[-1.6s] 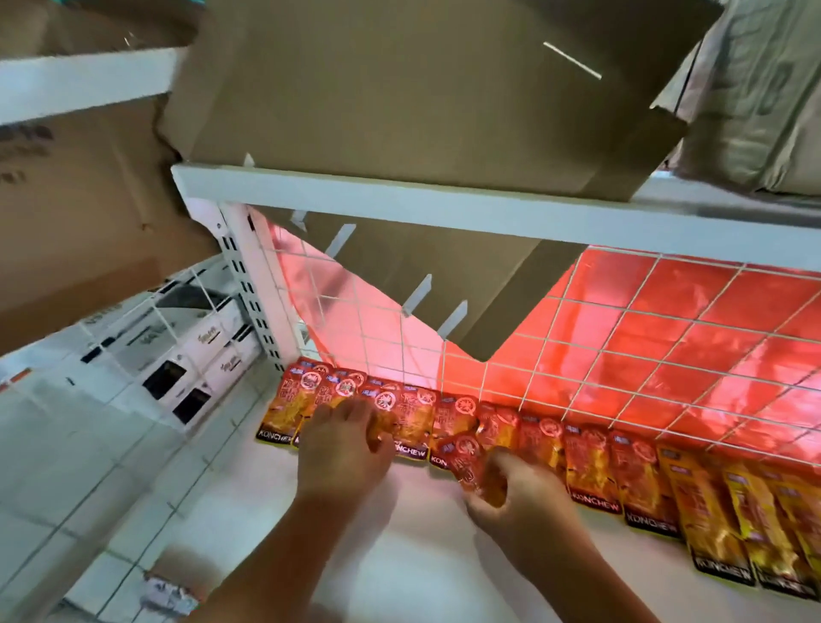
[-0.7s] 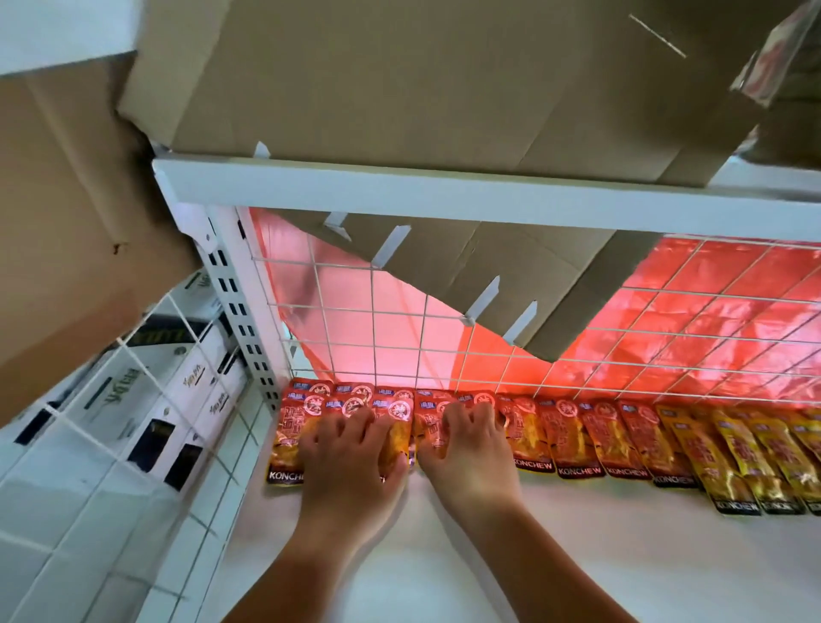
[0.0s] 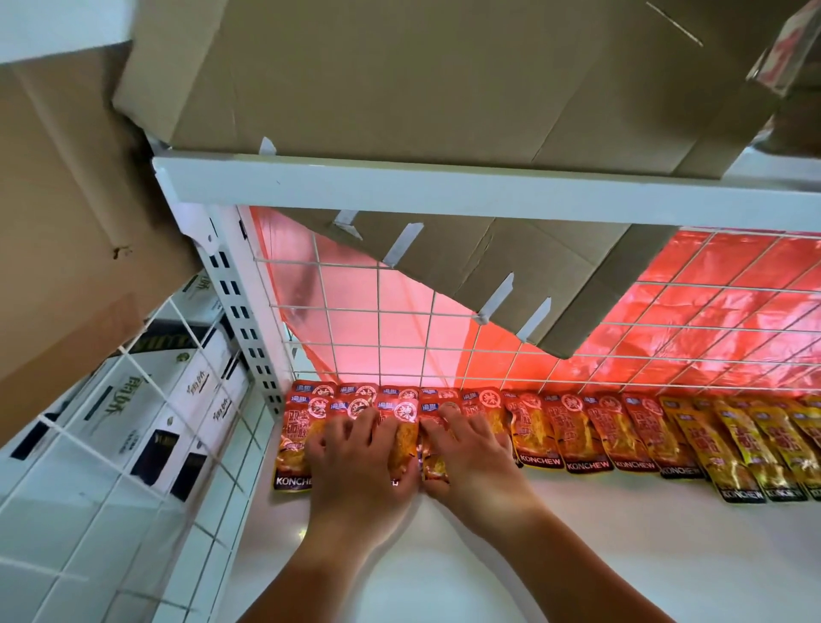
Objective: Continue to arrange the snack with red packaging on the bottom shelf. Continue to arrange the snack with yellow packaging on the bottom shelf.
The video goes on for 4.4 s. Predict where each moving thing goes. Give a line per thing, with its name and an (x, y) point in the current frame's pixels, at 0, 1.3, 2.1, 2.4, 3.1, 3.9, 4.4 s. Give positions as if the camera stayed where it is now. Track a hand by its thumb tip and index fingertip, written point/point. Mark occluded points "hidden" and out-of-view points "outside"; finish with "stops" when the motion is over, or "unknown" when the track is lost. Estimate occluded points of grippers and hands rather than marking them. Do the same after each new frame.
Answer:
left hand: (416, 460)/(395, 430) (395, 464)/(381, 431) (388, 451)/(373, 425) (389, 453)/(373, 424) (442, 461)/(421, 417) unknown
right hand: (414, 474)/(420, 412) (414, 482)/(426, 404) (477, 446)/(484, 405) (469, 463)/(475, 423) (539, 482)/(547, 434) unknown

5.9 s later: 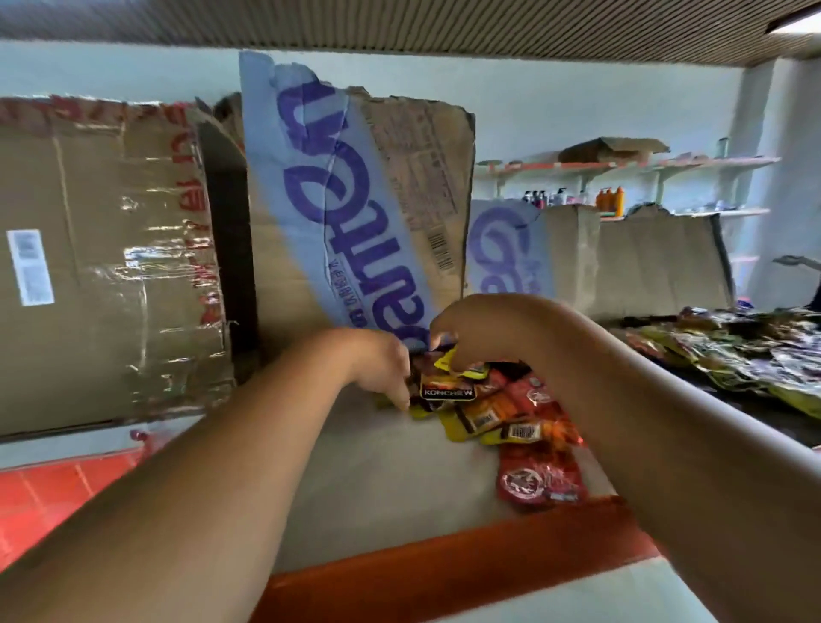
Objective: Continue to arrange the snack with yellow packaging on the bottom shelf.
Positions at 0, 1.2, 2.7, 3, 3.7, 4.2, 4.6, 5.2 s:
red snack packet: hidden (361, 427) hidden (326, 429) (50, 347) hidden hidden outside
red snack packet: (452, 382) (432, 380) (421, 453) (429, 442) (156, 371) hidden hidden outside
left hand: (411, 404)/(397, 387) (375, 427)/(362, 403) unknown
right hand: (446, 359)/(426, 340) (441, 387)/(442, 391) (411, 443)/(398, 436) (421, 450)/(416, 434) (110, 362)/(191, 336) unknown

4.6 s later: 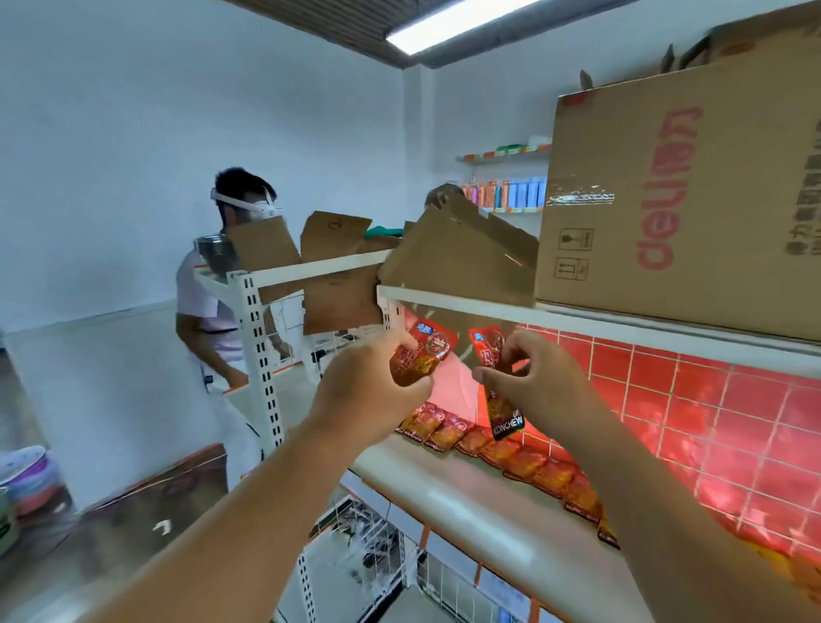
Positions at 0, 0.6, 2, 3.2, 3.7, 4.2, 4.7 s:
red snack packet: (421, 352) (474, 374) (474, 429) (467, 433) stops
red snack packet: (495, 382) (515, 408) (500, 447) (481, 445) (481, 446) (479, 433) (479, 433)
left hand: (434, 375)/(419, 341) (484, 391)/(472, 374) (482, 437)/(476, 433) (467, 458)/(473, 445) (467, 456)/(473, 443) (465, 449)/(474, 433) (553, 415)/(563, 384)
right hand: (471, 367)/(503, 371) (496, 402)/(517, 406) (490, 443)/(509, 447) (476, 464)/(493, 431) (475, 465)/(491, 431) (475, 443)/(494, 421) (552, 409)/(584, 383)

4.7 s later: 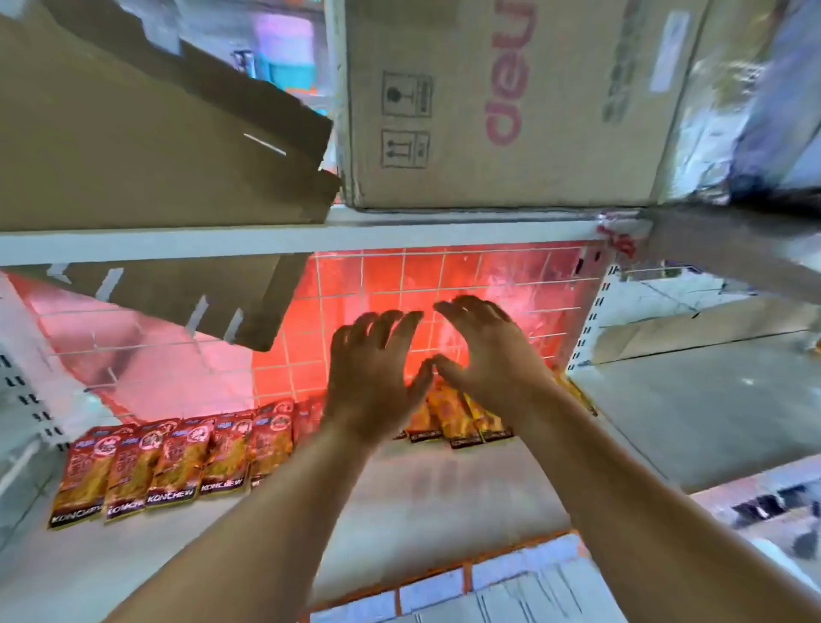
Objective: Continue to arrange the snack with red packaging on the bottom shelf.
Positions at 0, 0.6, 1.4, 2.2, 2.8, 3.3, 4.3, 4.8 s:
red snack packet: hidden hidden hidden (802, 199) (793, 214) (796, 217) outside outside
left hand: (428, 362)/(414, 317) outside outside (788, 203)/(772, 197) (818, 222)/(767, 207) outside/(776, 208) outside outside
right hand: (432, 358)/(438, 306) outside outside outside outside outside outside outside

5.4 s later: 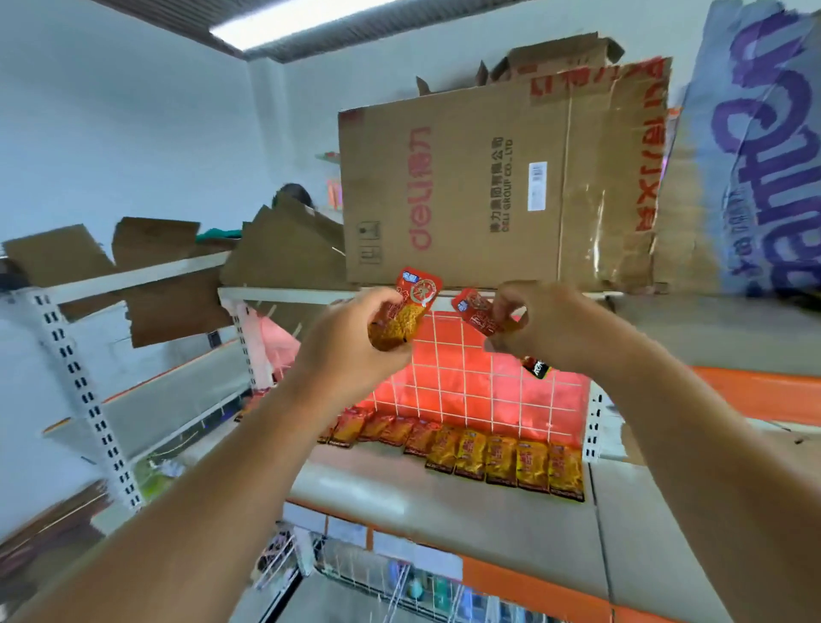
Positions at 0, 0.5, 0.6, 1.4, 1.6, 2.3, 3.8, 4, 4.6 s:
red snack packet: (404, 308) (327, 397) (333, 405) (370, 419) (374, 418) (372, 421) (370, 425) (370, 425) (364, 421)
red snack packet: (491, 325) (388, 395) (388, 398) (401, 427) (404, 428) (385, 422) (386, 438) (384, 436) (387, 418)
left hand: (413, 347)/(404, 297) (340, 416)/(326, 382) (343, 421)/(334, 389) (373, 435)/(369, 429) (376, 434)/(370, 429) (368, 444)/(375, 427) (368, 443)/(373, 428) (367, 443)/(372, 429) (367, 399)/(378, 386)
right hand: (483, 347)/(500, 329) (376, 409)/(398, 397) (376, 412)/(394, 399) (389, 431)/(403, 427) (392, 432)/(407, 427) (377, 420)/(393, 418) (372, 456)/(391, 417) (372, 453)/(390, 414) (386, 399)/(398, 382)

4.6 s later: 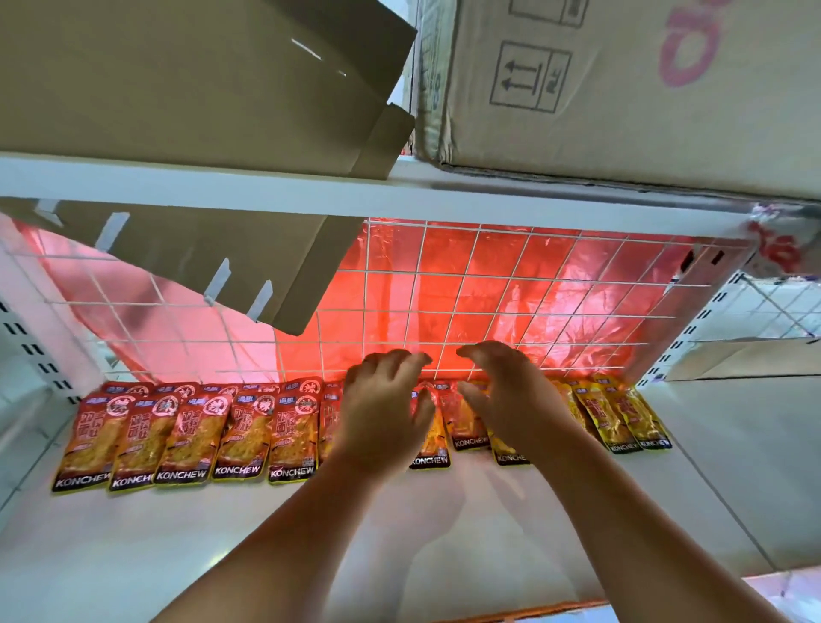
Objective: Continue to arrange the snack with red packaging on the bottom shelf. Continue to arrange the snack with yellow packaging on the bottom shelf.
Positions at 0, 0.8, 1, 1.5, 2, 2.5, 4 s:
left hand: (425, 394)/(425, 361) outside unknown
right hand: (457, 385)/(458, 348) outside unknown

